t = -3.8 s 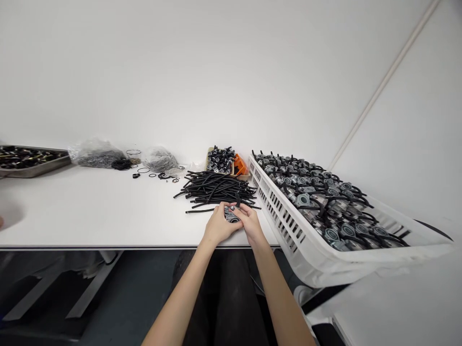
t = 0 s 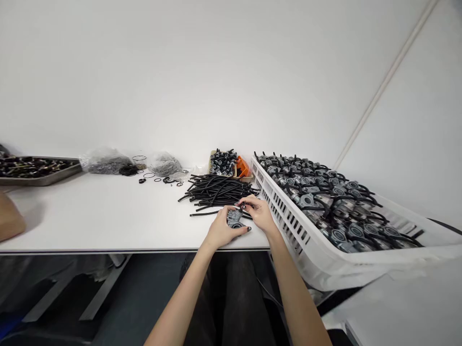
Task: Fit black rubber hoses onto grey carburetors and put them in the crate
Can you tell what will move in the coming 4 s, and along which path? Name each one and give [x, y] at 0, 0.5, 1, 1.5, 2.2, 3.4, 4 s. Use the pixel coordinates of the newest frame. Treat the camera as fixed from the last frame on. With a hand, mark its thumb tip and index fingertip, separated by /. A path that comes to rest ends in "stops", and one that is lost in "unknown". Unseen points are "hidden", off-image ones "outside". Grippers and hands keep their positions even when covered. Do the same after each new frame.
left hand: [247, 228]/[237, 211] [245, 227]/[237, 211] [245, 227]/[236, 211] [245, 227]/[237, 211] [245, 226]/[237, 211] [239, 231]/[236, 211] [226, 210]/[225, 206]
right hand: [243, 204]/[237, 204] [238, 204]/[240, 208] [242, 206]/[239, 208] [242, 207]/[243, 211] [245, 205]/[239, 207] [257, 212]/[249, 217] [257, 214]/[251, 222]

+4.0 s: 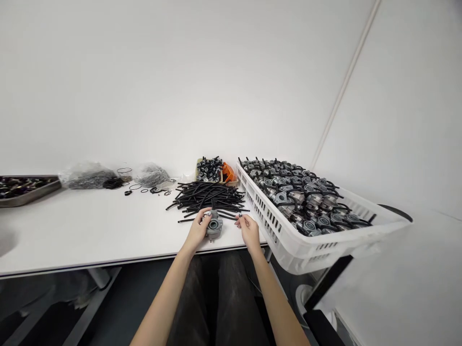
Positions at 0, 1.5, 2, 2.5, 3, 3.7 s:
grey carburetor: [214, 225] [199, 221] [206, 224] [206, 223] [208, 223] [211, 224]
black rubber hose: [231, 218] [244, 228] [267, 233] [266, 244] [257, 252] [251, 268]
left hand: [212, 213]/[211, 209] [189, 210]/[198, 211] [202, 214]/[199, 211] [206, 217]/[200, 212] [209, 217]/[202, 211] [211, 217]/[206, 215]
right hand: [241, 215]/[236, 222] [240, 201]/[232, 193] [237, 219]/[231, 224] [241, 229]/[235, 236] [229, 231]/[224, 239] [222, 236]/[217, 252]

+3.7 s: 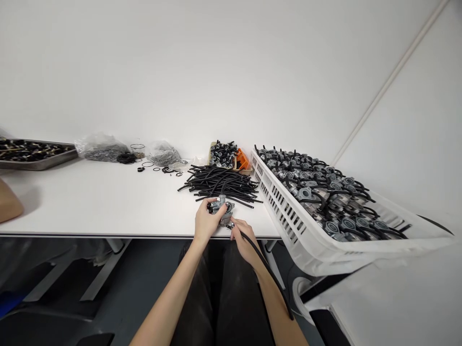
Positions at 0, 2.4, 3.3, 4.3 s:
grey carburetor: [224, 211] hidden [220, 219] [226, 223]
black rubber hose: [264, 261] [229, 210] [212, 203] [213, 218]
right hand: [235, 225]/[229, 240] [222, 216]/[237, 199] [220, 230]/[226, 198] [224, 233]/[235, 196]

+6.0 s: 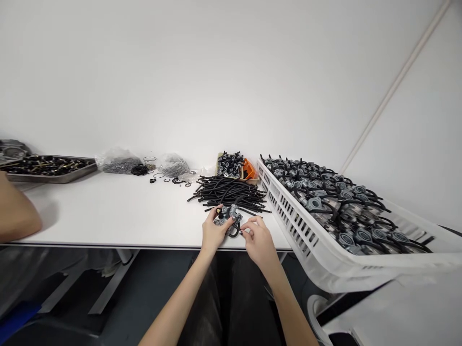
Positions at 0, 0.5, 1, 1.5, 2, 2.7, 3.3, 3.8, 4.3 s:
grey carburetor: [230, 219] [229, 219] [229, 220] [230, 222] [230, 225] [227, 229] stops
black rubber hose: [234, 234] [232, 232] [232, 232] [230, 234] [230, 232] [222, 238] stops
left hand: [232, 216]/[223, 205] [229, 214]/[222, 205] [229, 214]/[222, 205] [229, 215]/[224, 206] [220, 208]/[226, 209] stops
right hand: [244, 232]/[238, 233] [239, 229]/[237, 230] [237, 231]/[237, 231] [229, 223]/[233, 208] [240, 212]/[239, 201] [232, 204]/[230, 204] [234, 205]/[232, 202] [235, 204]/[230, 204] [255, 220]/[252, 211]

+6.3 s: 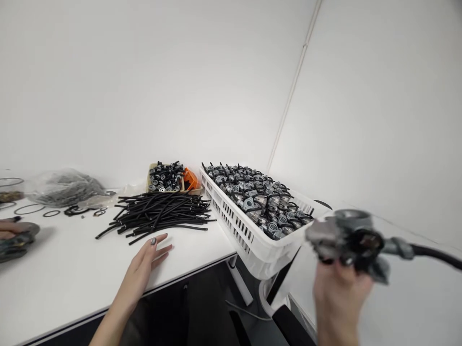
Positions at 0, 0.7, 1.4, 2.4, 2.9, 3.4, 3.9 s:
grey carburetor: [350, 245] [303, 191] [294, 198] hidden hidden hidden hidden
black rubber hose: [352, 236] [303, 190] [293, 196] hidden hidden hidden hidden
grey carburetor: [16, 242] [16, 242] [16, 242] [16, 242] [6, 244] [115, 268] [163, 267]
left hand: [156, 240]/[166, 236] [165, 243]/[169, 240] unknown
right hand: [338, 249]/[344, 231] [301, 195]/[307, 190] [293, 198]/[294, 193] [206, 302]/[196, 289] [208, 282]/[208, 266] [209, 272]/[207, 261] [185, 210]/[182, 209]

